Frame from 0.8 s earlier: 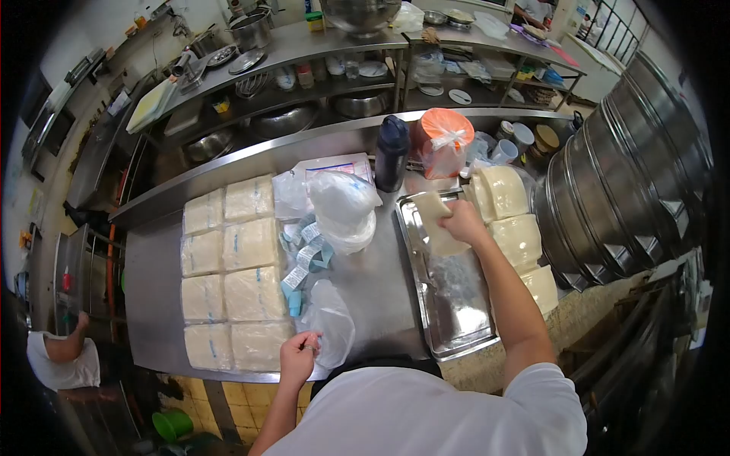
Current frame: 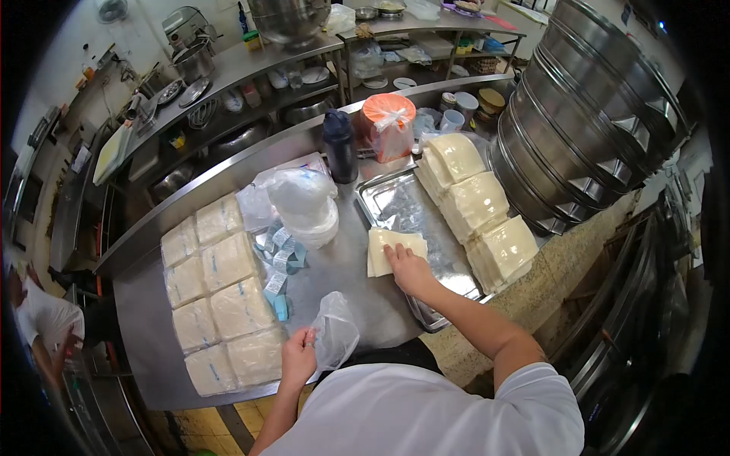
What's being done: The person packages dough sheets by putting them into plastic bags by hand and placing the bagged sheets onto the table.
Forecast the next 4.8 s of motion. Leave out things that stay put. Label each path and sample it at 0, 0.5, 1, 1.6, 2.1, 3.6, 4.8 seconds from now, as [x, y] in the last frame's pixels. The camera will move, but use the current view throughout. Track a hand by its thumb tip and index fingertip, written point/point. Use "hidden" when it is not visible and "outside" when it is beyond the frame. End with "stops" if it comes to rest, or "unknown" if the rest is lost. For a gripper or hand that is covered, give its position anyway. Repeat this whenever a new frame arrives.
small stack of pale dough sheets: [394, 251] [392, 245] [425, 264] [426, 266] [426, 263] [429, 265] [440, 265]
left hand: [311, 333]/[314, 332] [309, 345]/[312, 345] [311, 343]/[314, 343] [313, 342]/[316, 341] [311, 344]/[314, 342] [313, 349]/[317, 348] [300, 329]/[303, 327]
right hand: [399, 264]/[392, 248] [394, 262]/[395, 257] [430, 260]/[429, 252] [441, 270]/[454, 268] [438, 258]/[439, 256] [438, 263]/[449, 263] [466, 268]/[451, 249]

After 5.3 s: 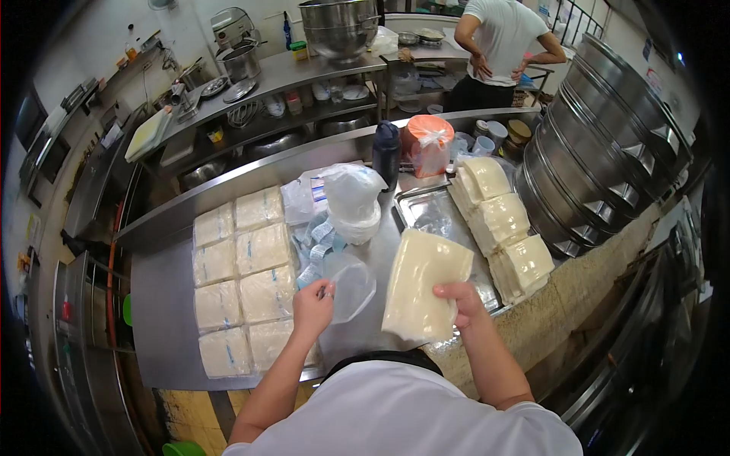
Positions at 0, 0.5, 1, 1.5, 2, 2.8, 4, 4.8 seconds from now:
small stack of pale dough sheets: [425, 286] [383, 304] [387, 297] [385, 298] [366, 326] [375, 293] [352, 320] [366, 318]
clear plastic bag: [348, 287] [340, 272] [351, 275] [365, 281] [342, 293] [366, 290] [348, 323] [368, 322]
left hand: [331, 286]/[330, 285] [361, 290]/[360, 280] [345, 307]/[340, 304] [358, 314]/[353, 299] [390, 298]/[389, 288] [376, 327]/[374, 329] [396, 309]/[394, 307] [320, 329]/[325, 336]
right hand: [437, 289]/[420, 272] [387, 305]/[375, 292] [389, 297]/[382, 284] [381, 302]/[382, 286] [363, 312]/[362, 294] [378, 291]/[369, 287] [372, 320]/[358, 319] [374, 321]/[365, 313]

